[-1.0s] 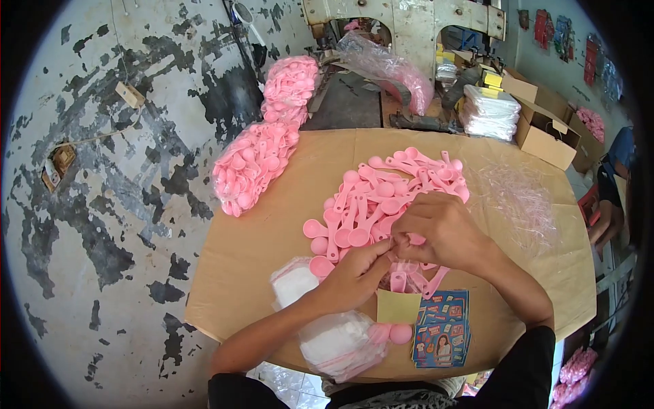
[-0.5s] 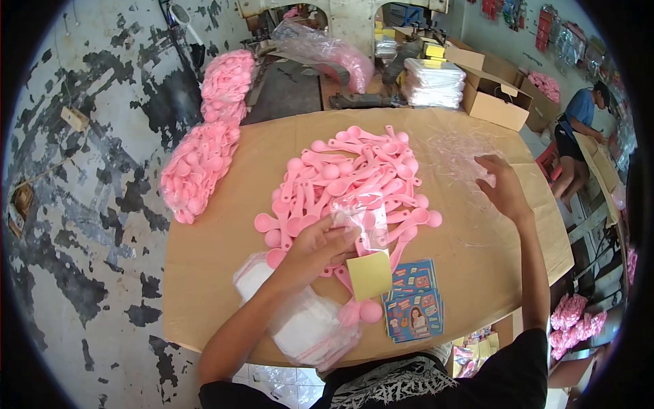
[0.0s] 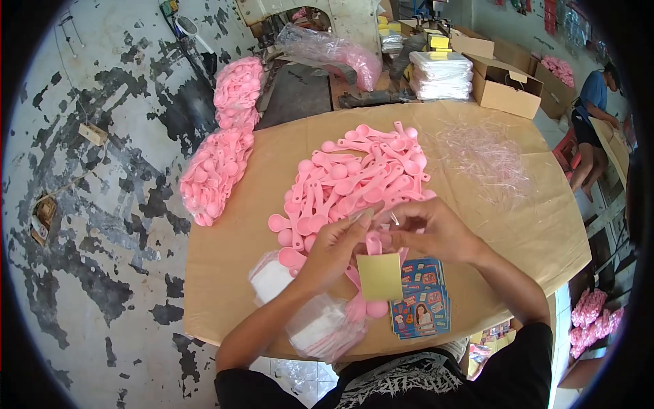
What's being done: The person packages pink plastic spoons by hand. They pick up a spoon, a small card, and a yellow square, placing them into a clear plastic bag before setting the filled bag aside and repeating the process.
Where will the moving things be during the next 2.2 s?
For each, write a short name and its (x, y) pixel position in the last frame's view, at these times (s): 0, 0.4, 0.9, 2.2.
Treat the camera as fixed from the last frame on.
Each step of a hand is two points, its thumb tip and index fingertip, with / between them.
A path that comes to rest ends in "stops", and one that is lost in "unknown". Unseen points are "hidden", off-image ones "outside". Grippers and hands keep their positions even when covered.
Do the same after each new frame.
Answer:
clear plastic bag with yellow square card: (379, 261) (378, 258) (379, 255) (396, 255)
left hand: (367, 220)/(377, 210) (367, 237)/(378, 224) (367, 234)/(377, 219) (370, 260)/(369, 229)
right hand: (386, 240)/(376, 226) (388, 238)/(378, 223) (391, 240)/(381, 228) (410, 237)/(401, 220)

